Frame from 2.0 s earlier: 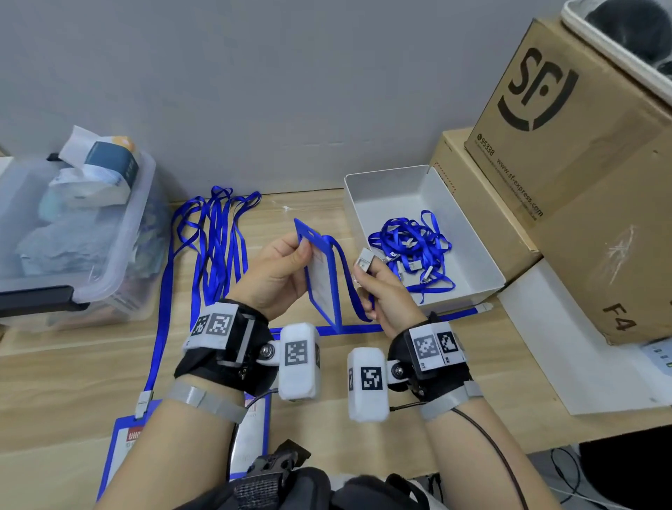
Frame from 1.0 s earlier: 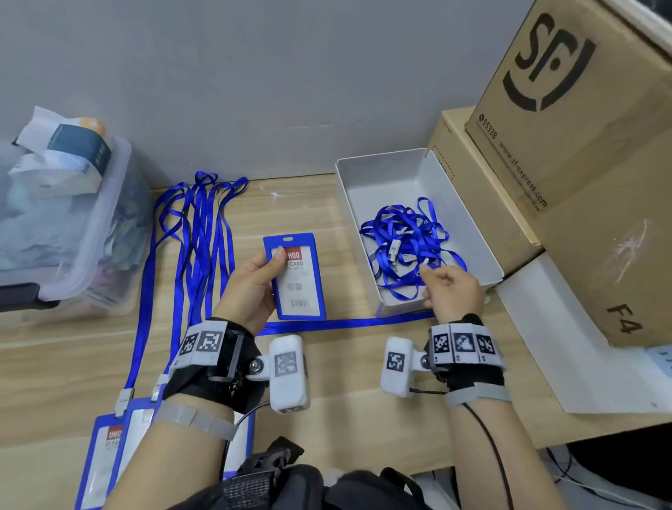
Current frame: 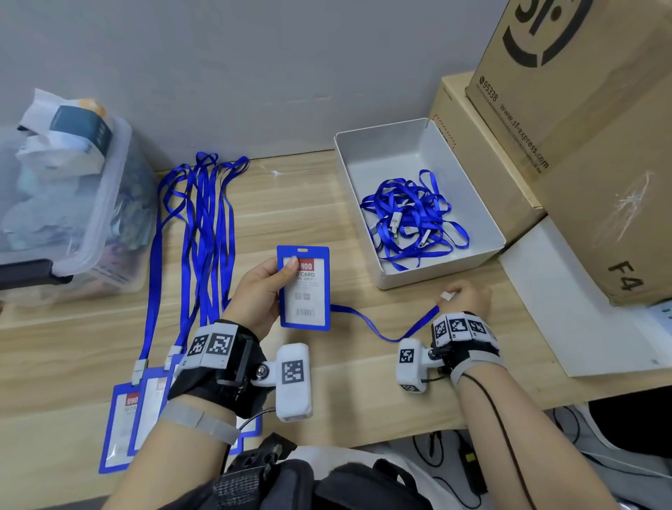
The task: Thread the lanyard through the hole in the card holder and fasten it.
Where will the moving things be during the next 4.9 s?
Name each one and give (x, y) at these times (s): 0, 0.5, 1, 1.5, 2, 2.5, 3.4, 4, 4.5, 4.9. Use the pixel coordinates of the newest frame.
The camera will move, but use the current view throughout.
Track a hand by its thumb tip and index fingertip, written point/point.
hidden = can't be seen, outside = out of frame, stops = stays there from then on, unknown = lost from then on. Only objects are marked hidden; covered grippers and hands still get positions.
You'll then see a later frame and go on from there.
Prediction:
blue card holder: (304, 287) (291, 284) (287, 297) (277, 304) (283, 313) (279, 316) (284, 316) (288, 310) (281, 311) (282, 315)
blue lanyard with white clip: (362, 318) (350, 322) (324, 336) (311, 339) (314, 340) (313, 342) (318, 342) (323, 341) (326, 348) (326, 352)
left hand: (296, 258)/(309, 259) (278, 255)/(286, 255) (289, 271)/(297, 256) (294, 273)/(296, 268) (300, 283)/(303, 280) (297, 288)/(300, 283) (302, 289)/(305, 284) (293, 280)/(304, 281) (279, 284)/(275, 264) (288, 283)/(307, 263)
right hand: (441, 299)/(442, 293) (392, 297)/(383, 286) (331, 270)/(309, 262) (308, 281)/(288, 282) (307, 284)/(291, 295) (300, 283)/(289, 292) (311, 284)/(294, 287) (308, 279)/(309, 281) (326, 269)/(332, 284) (318, 290)/(330, 302)

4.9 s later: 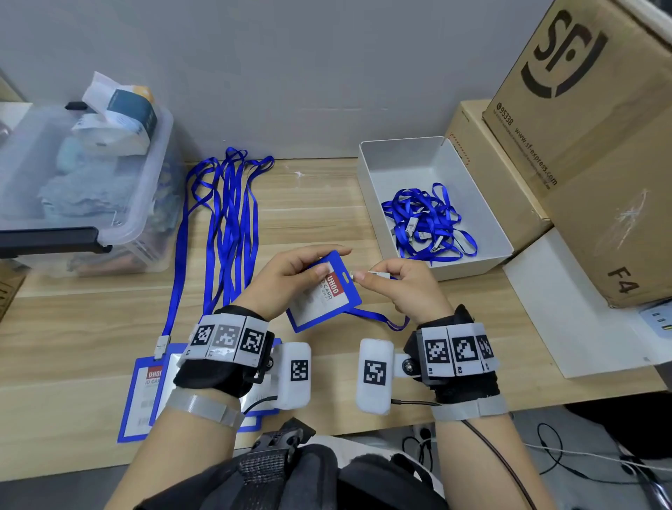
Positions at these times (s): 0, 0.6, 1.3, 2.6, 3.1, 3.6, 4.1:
blue card holder: (321, 292) (319, 299) (319, 296) (315, 295) (311, 292) (315, 288) (294, 318)
blue lanyard with white clip: (376, 317) (377, 315) (374, 319) (371, 314) (368, 314) (368, 313) (348, 226)
left hand: (328, 264)/(348, 246) (336, 268)/(340, 273) (337, 261)/(336, 270) (342, 269)/(338, 267) (340, 274)/(332, 272) (334, 278)/(321, 273) (280, 304)/(282, 300)
right hand: (355, 271)/(367, 282) (350, 282)/(362, 288) (353, 275)/(350, 286) (356, 257)/(358, 285) (333, 280)/(332, 288) (350, 273)/(346, 265) (363, 201)/(358, 197)

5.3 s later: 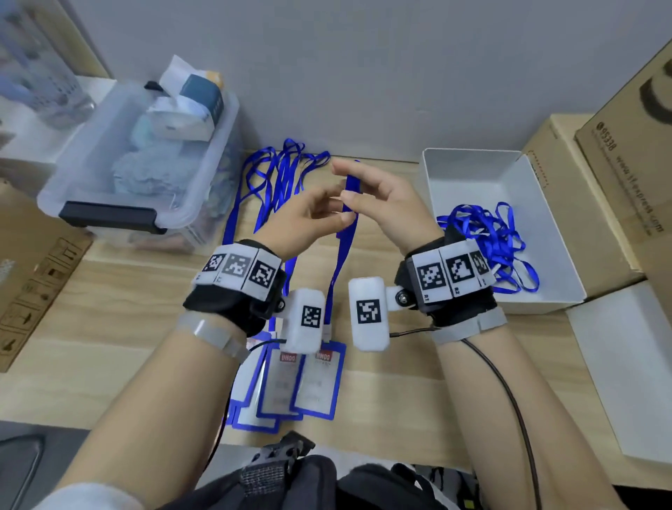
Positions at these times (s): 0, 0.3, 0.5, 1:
blue lanyard with white clip: (344, 240) (338, 215) (330, 204) (326, 227)
left hand: (350, 215)/(356, 194) (347, 198)/(353, 197) (338, 195)/(342, 196) (317, 217)/(318, 208)
right hand: (342, 192)/(332, 160) (340, 160)/(333, 133) (333, 143)/(330, 120) (351, 231)/(349, 222)

